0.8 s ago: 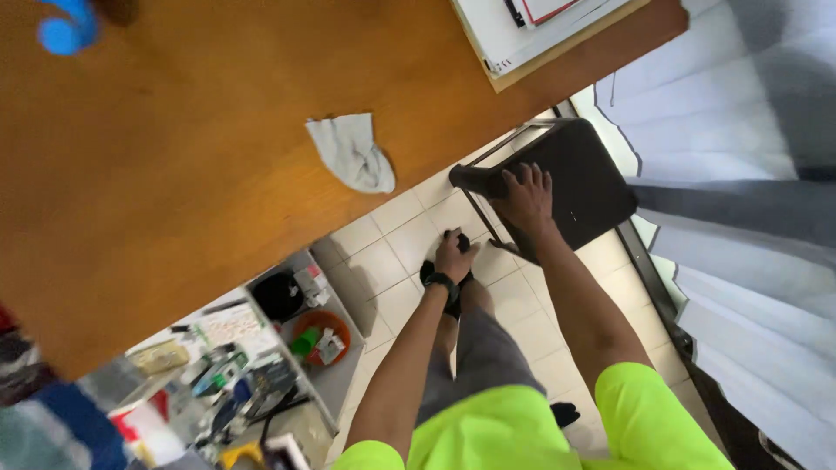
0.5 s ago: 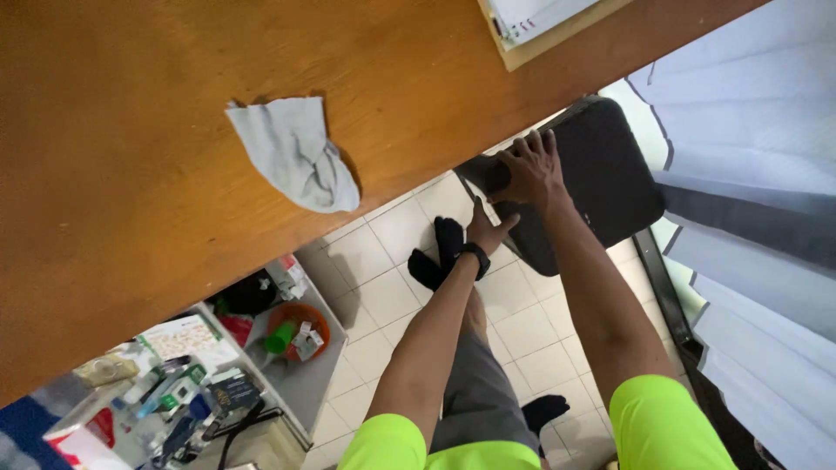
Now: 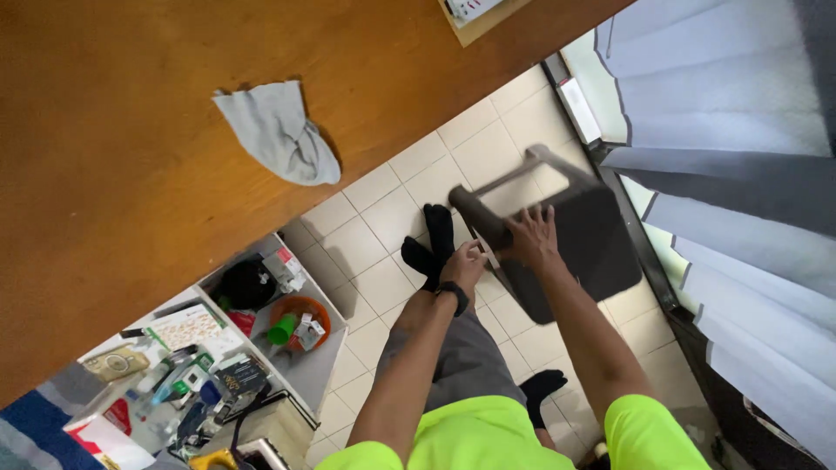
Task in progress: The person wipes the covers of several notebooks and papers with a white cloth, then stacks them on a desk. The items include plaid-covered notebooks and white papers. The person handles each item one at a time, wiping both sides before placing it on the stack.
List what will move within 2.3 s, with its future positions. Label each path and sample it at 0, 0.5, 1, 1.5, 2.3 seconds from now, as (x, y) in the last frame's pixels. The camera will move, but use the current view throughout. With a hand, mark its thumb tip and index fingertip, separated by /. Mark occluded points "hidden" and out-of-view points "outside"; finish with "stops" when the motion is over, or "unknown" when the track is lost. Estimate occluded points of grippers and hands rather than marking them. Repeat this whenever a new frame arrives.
dark plastic stool: (564, 245) (573, 294) (582, 329) (540, 316) hidden
left hand: (487, 255)/(475, 241) (440, 273)/(437, 261) (423, 299)/(420, 291) (420, 306)/(414, 296) (443, 342)/(438, 335)
right hand: (496, 257)/(503, 221) (508, 307)/(511, 274) (538, 318)/(534, 298) (428, 220)/(420, 205) (462, 274)/(448, 269)

